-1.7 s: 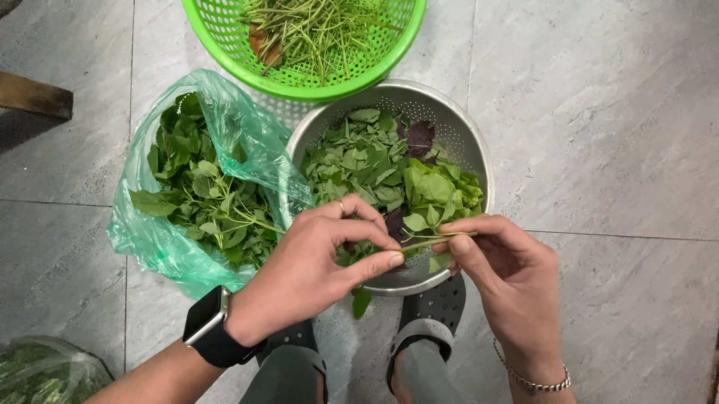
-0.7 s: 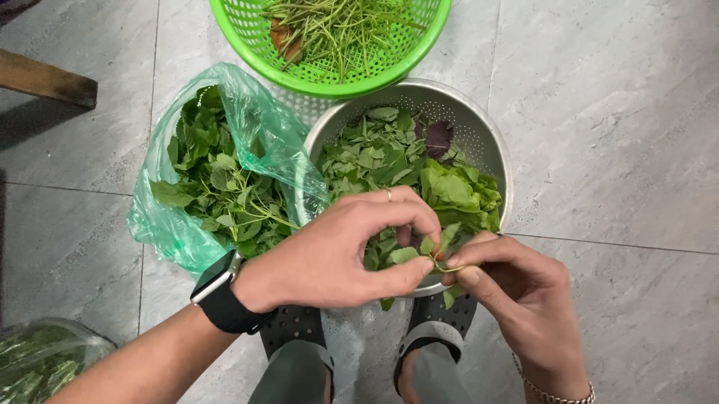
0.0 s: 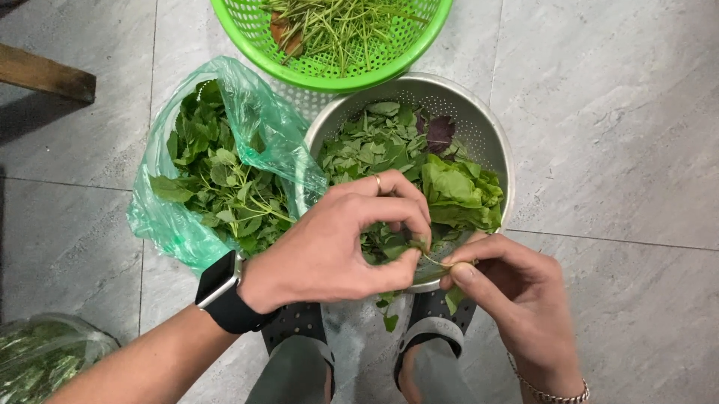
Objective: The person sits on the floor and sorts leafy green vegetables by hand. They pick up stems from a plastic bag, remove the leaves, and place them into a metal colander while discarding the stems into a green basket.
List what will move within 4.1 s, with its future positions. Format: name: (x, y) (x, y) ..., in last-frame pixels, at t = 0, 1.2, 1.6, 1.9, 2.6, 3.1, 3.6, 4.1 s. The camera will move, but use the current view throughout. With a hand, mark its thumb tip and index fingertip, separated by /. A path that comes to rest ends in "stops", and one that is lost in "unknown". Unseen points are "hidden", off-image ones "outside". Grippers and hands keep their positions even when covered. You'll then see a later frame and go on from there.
leafy green sprig: (429, 269) (427, 256) (423, 261) (424, 263) (420, 268) (419, 265) (420, 255) (428, 237)
left hand: (418, 258)/(421, 253) (419, 248)/(417, 241) (413, 228)/(417, 225) (417, 238)/(437, 217) (425, 248)/(440, 237) (417, 240)/(419, 230) (413, 218)/(425, 194) (417, 249)/(419, 230)
right hand: (453, 268)/(444, 265) (450, 254)/(444, 249) (452, 251)/(443, 249) (448, 257)/(441, 254) (446, 262)/(439, 259) (449, 254)/(441, 254) (461, 245)/(452, 243) (471, 239)/(456, 226)

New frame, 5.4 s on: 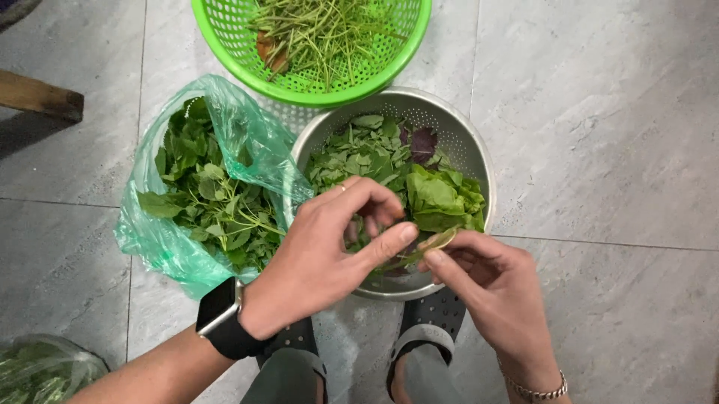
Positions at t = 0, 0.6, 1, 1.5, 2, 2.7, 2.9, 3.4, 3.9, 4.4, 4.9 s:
leafy green sprig: (416, 252) (412, 293) (441, 299) (427, 280) (408, 276) (443, 273) (468, 280) (457, 238) (463, 242) (471, 248) (470, 255)
left hand: (412, 231)/(398, 222) (417, 193)/(420, 183) (365, 22)/(367, 31) (364, 154)/(371, 148) (437, 241)/(434, 240) (307, 25)/outside (343, 114)/(350, 96) (379, 238)/(385, 232) (392, 243)/(395, 235) (401, 249)/(412, 243) (403, 243)/(410, 236)
right hand: (427, 259)/(426, 253) (432, 271)/(437, 268) (470, 254)/(461, 266) (456, 248)/(444, 256) (427, 261)/(419, 254) (463, 245)/(452, 254) (482, 226)/(475, 245) (417, 244)/(419, 233) (417, 252)/(420, 247) (421, 263)/(418, 253) (418, 263)/(417, 254)

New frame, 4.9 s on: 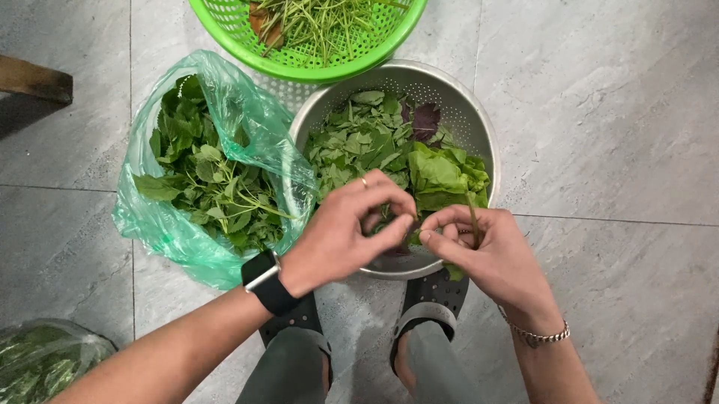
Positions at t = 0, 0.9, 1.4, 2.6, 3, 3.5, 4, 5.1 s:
leafy green sprig: (474, 233) (473, 205) (452, 208) (427, 214) (425, 211) (434, 220) (432, 221) (429, 230)
left hand: (406, 223)/(413, 215) (312, 32)/outside (373, 186)/(380, 176) (417, 220)/(404, 205) (403, 207)/(395, 202) (413, 216)/(397, 218) (403, 214)/(402, 211) (403, 221)/(397, 212)
right hand: (422, 242)/(420, 234) (503, 189)/(463, 179) (496, 185)/(448, 187) (486, 202)/(444, 204) (465, 205)/(433, 204) (422, 224)/(418, 224) (423, 224)/(423, 232) (419, 232)/(417, 231)

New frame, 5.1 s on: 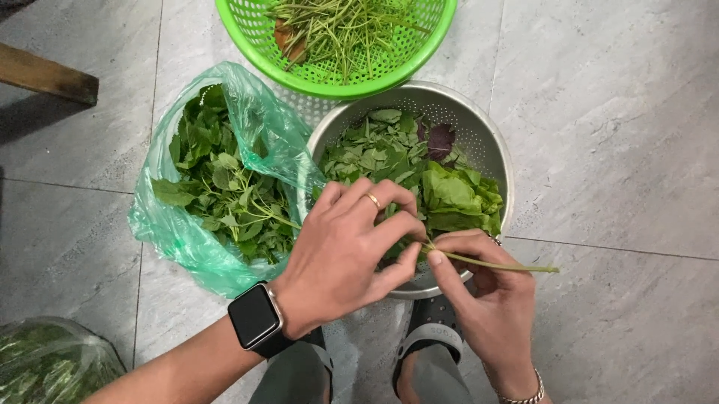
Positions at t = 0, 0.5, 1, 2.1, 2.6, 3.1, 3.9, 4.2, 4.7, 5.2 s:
leafy green sprig: (444, 252) (444, 250) (442, 256) (461, 226) (451, 220) (455, 221) (448, 209) (445, 212) (447, 217) (443, 224)
left hand: (418, 242)/(413, 233) (399, 221)/(399, 213) (413, 236)/(415, 224) (430, 236)/(431, 223) (431, 221)/(437, 216) (437, 212)/(444, 200) (439, 240)/(438, 233) (435, 249)/(433, 236) (434, 234)/(424, 216) (430, 235)/(432, 230)
right hand: (433, 253)/(430, 253) (439, 252)/(435, 250) (439, 258)/(434, 257) (472, 235)/(461, 231) (461, 240)/(454, 222) (463, 242)/(453, 222) (446, 236)/(445, 221) (443, 240)/(445, 225) (443, 241)/(444, 234) (435, 250)/(436, 239)

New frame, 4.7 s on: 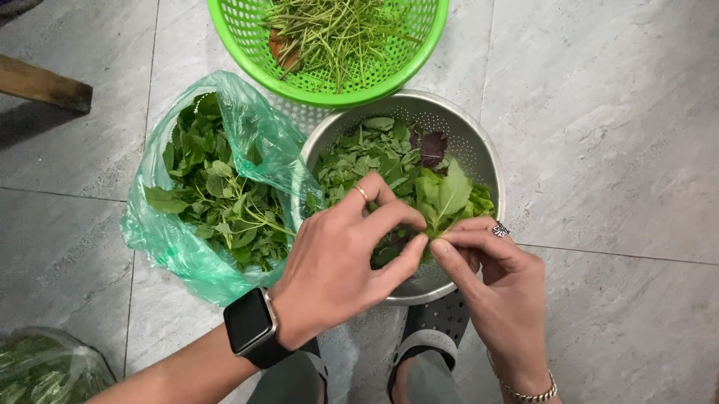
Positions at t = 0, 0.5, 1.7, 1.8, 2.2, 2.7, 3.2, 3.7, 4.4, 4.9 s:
leafy green sprig: (438, 224) (435, 231) (427, 239) (427, 239) (431, 234) (424, 244) (423, 248) (417, 245) (429, 234) (420, 241)
left hand: (425, 241)/(415, 223) (422, 242)/(423, 237) (411, 252)/(405, 246) (410, 248)/(401, 243) (402, 233)/(399, 214) (418, 256)/(410, 237) (415, 257)/(408, 248) (406, 254)/(400, 248) (399, 221)/(400, 216) (411, 245)/(410, 245)
right hand: (435, 247)/(435, 241) (427, 256)/(428, 246) (421, 264)/(422, 259) (420, 266)/(422, 257) (431, 256)/(429, 256) (427, 261)/(426, 256) (423, 264)/(423, 265) (416, 268)/(414, 262) (436, 252)/(428, 239) (431, 254)/(425, 253)

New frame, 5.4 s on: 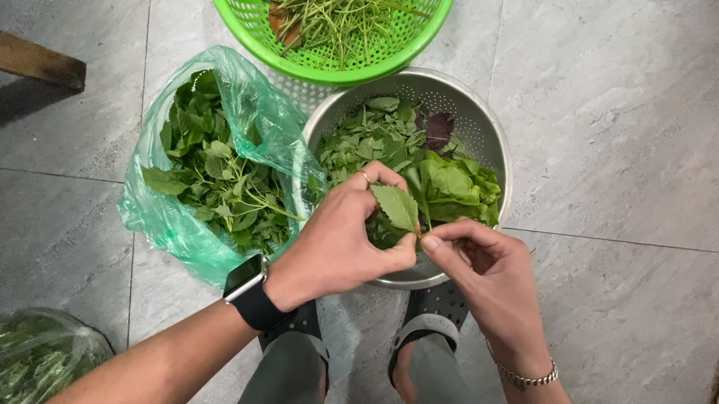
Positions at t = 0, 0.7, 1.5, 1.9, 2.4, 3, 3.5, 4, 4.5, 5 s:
leafy green sprig: (421, 230) (430, 226) (430, 230) (430, 228) (432, 230) (422, 241) (433, 230) (435, 231) (484, 208) outside
left hand: (415, 242)/(368, 246) (397, 213)/(399, 172) (409, 223)/(409, 215) (416, 244)/(417, 231) (407, 210)/(408, 204) (416, 229)/(418, 218) (408, 212)/(414, 197) (418, 238)/(419, 233) (355, 174)/(364, 159) (302, 208)/(322, 206)
right hand: (425, 244)/(423, 239) (438, 235)/(434, 235) (430, 240)/(427, 241) (437, 235)/(434, 235) (437, 238)/(434, 234) (423, 250)/(418, 246) (439, 235)/(434, 235) (446, 228)/(438, 227) (480, 176)/(468, 170) outside

